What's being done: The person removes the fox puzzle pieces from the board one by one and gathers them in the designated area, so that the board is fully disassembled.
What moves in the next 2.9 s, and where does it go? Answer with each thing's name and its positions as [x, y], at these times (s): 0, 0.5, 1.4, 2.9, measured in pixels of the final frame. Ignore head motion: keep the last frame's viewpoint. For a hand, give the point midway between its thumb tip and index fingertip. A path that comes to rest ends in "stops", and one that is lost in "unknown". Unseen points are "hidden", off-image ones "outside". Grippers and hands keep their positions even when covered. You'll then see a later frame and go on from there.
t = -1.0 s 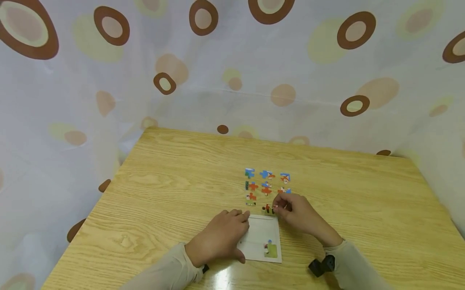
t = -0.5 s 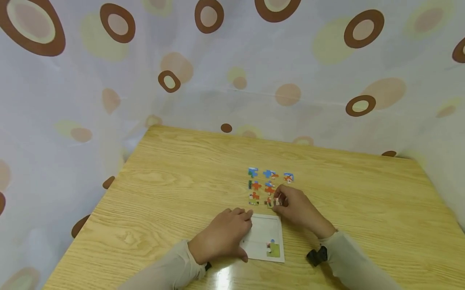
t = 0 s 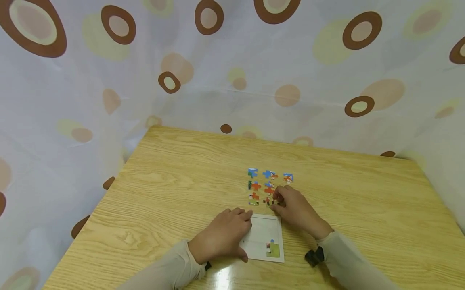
white puzzle board: [262, 238] [255, 236] [249, 233] [249, 232]
green corner puzzle piece: [273, 250] [273, 250] [259, 243] [260, 243]
right hand: [276, 202] [277, 209] [266, 243] [264, 238]

